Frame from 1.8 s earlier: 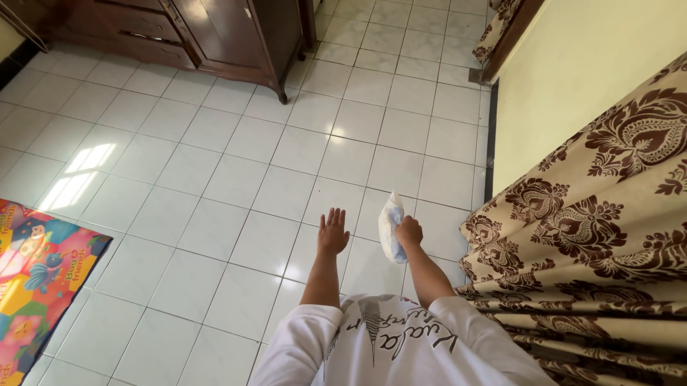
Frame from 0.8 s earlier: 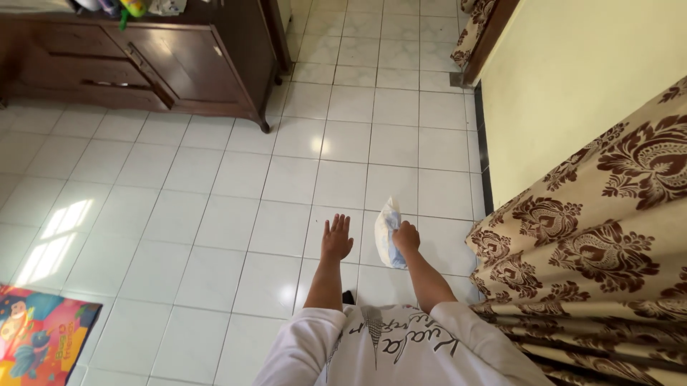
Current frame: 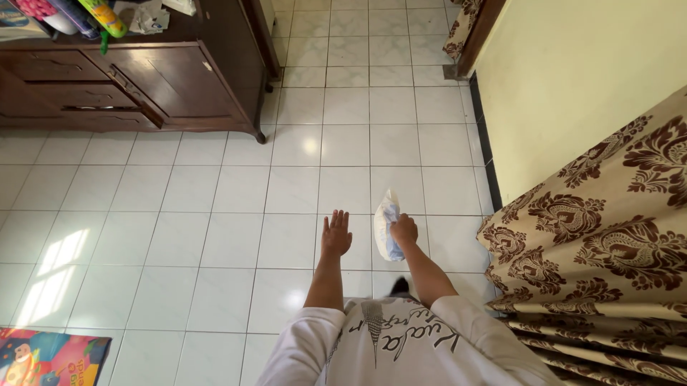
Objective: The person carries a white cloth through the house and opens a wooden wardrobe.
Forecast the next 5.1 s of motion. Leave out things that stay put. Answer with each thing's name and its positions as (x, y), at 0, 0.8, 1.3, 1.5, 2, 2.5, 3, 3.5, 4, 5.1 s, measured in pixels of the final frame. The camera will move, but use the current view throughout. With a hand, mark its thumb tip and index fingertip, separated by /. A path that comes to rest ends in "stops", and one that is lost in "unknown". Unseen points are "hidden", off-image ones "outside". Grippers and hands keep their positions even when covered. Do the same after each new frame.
white and blue cloth bundle: (388, 226) (387, 193) (392, 173) (394, 170) (395, 164) (387, 141) (376, 134) (369, 129) (370, 116) (379, 94)
left hand: (351, 233)/(346, 210) (351, 201)/(345, 180) (359, 180)/(350, 160) (358, 178)/(350, 158) (359, 169)/(352, 149) (352, 148)/(347, 128) (341, 139)/(337, 120) (334, 134)/(330, 116) (337, 117)/(332, 99) (347, 96)/(342, 80)
right hand: (392, 221)/(400, 220) (390, 190)/(398, 189) (396, 169)/(403, 168) (398, 166)/(405, 164) (398, 159)/(405, 157) (391, 136)/(399, 135) (380, 129)/(389, 128) (373, 124)/(382, 123) (374, 110)/(381, 110) (381, 90)/(389, 89)

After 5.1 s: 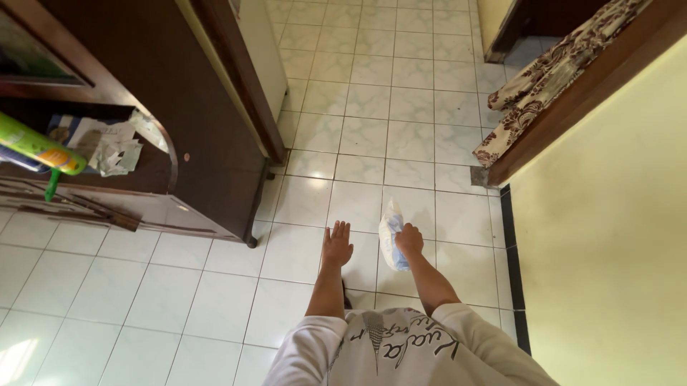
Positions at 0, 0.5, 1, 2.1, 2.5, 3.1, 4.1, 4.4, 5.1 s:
white and blue cloth bundle: (392, 236) (390, 216) (378, 200) (377, 174) (385, 163) (393, 153) (380, 118) (377, 115) (376, 108)
left hand: (352, 244)/(347, 221) (349, 216)/(348, 195) (340, 197)/(339, 176) (342, 170)/(339, 151) (350, 164)/(346, 145) (359, 155)/(356, 137) (347, 112)/(346, 94) (343, 108)/(342, 90) (345, 102)/(343, 85)
right hand: (395, 232)/(405, 230) (394, 212)/(404, 212) (383, 195)/(392, 195) (382, 170)/(390, 168) (389, 160)/(397, 159) (396, 149)/(404, 149) (382, 113)/(390, 115) (381, 111)/(387, 112) (380, 103)/(386, 105)

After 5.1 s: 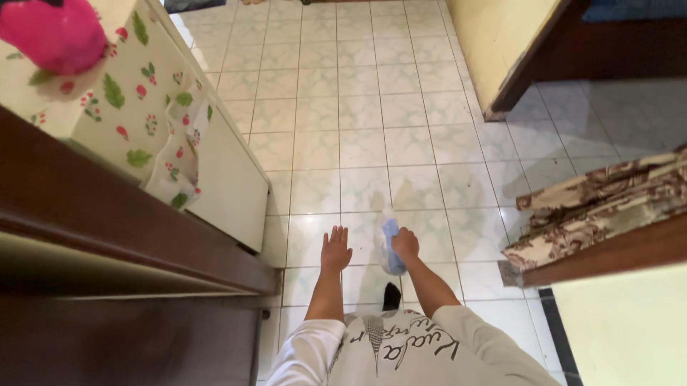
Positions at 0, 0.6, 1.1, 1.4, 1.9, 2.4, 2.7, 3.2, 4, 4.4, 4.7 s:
white and blue cloth bundle: (389, 241) (396, 212) (405, 204) (407, 200) (404, 191) (395, 174) (394, 170) (390, 163) (394, 148) (401, 136) (401, 137)
left hand: (351, 247)/(345, 225) (361, 222)/(353, 201) (373, 209)/(365, 188) (372, 206)/(364, 186) (369, 191)/(362, 171) (360, 173)/(355, 153) (357, 168)/(353, 148) (353, 167)/(348, 147) (364, 149)/(359, 131) (370, 138)/(363, 121) (372, 135)/(365, 118)
right hand: (392, 235)/(400, 234) (399, 209)/(406, 207) (408, 200)/(414, 198) (410, 195)/(416, 194) (407, 185)/(412, 185) (397, 169)/(404, 170) (398, 165)/(403, 166) (392, 156)/(400, 159) (396, 143)/(404, 143) (404, 132)/(410, 132) (404, 131)/(410, 132)

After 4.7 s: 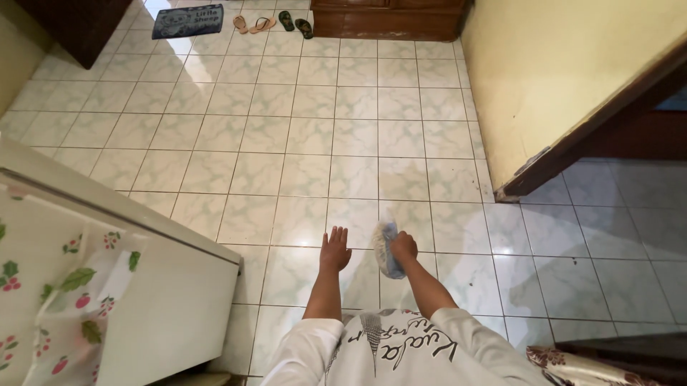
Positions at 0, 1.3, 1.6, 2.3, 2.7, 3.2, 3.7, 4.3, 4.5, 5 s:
white and blue cloth bundle: (388, 244) (374, 207) (368, 203) (370, 182) (377, 169) (380, 162) (383, 158) (375, 135) (372, 131) (365, 127)
left hand: (351, 248)/(345, 225) (334, 206)/(331, 183) (328, 204)/(326, 182) (336, 182)/(331, 163) (341, 170)/(336, 151) (343, 163)/(337, 144) (347, 154)/(342, 136) (342, 127)/(340, 108) (337, 122)/(336, 104) (330, 120)/(328, 102)
right hand: (390, 239)/(398, 238) (376, 204)/(384, 204) (371, 199)/(379, 199) (372, 177)/(380, 177) (380, 164)/(387, 164) (382, 157)/(389, 156) (385, 153)/(392, 153) (378, 131)/(385, 133) (375, 127)/(381, 129) (368, 123)/(375, 125)

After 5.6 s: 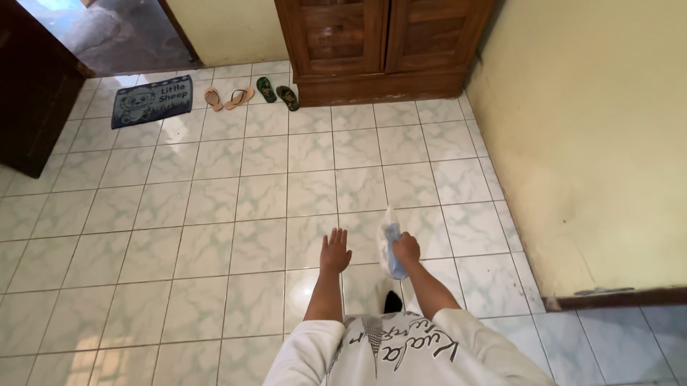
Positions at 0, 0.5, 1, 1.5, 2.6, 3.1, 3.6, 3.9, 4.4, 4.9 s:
white and blue cloth bundle: (391, 244) (398, 227) (405, 213) (410, 205) (390, 176) (383, 167) (384, 157) (390, 146) (395, 136) (401, 134)
left hand: (351, 250)/(345, 227) (360, 233)/(353, 212) (369, 216)/(361, 195) (372, 209)/(365, 189) (351, 172)/(347, 151) (346, 166)/(341, 147) (348, 154)/(343, 135) (354, 142)/(348, 124) (362, 132)/(356, 114) (366, 128)/(361, 110)
right hand: (395, 239)/(401, 239) (401, 222)/(408, 222) (408, 207)/(415, 206) (413, 199)/(419, 199) (391, 172)/(399, 173) (386, 163)/(392, 164) (386, 152)/(394, 153) (393, 141)/(398, 142) (397, 131)/(403, 132) (403, 129)/(409, 130)

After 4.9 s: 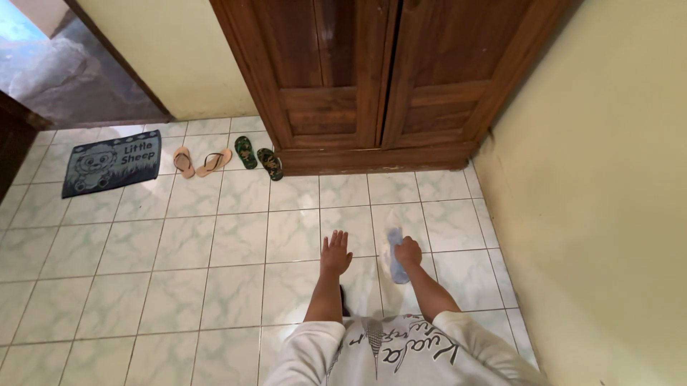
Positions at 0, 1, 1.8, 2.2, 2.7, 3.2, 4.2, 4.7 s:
white and blue cloth bundle: (394, 249) (372, 215) (368, 203) (375, 184) (383, 170) (390, 162) (396, 141) (397, 142)
left hand: (352, 252)/(345, 229) (332, 211)/(329, 189) (327, 200)/(324, 179) (340, 180)/(335, 160) (348, 166)/(343, 148) (356, 161)/(351, 143) (389, 108)/(388, 89) (403, 87)/(398, 69)
right hand: (397, 244)/(403, 243) (377, 211)/(384, 212) (372, 199)/(381, 200) (379, 181)/(386, 181) (386, 167)/(393, 168) (393, 159)/(401, 160) (399, 139)/(407, 143) (403, 139)/(408, 145)

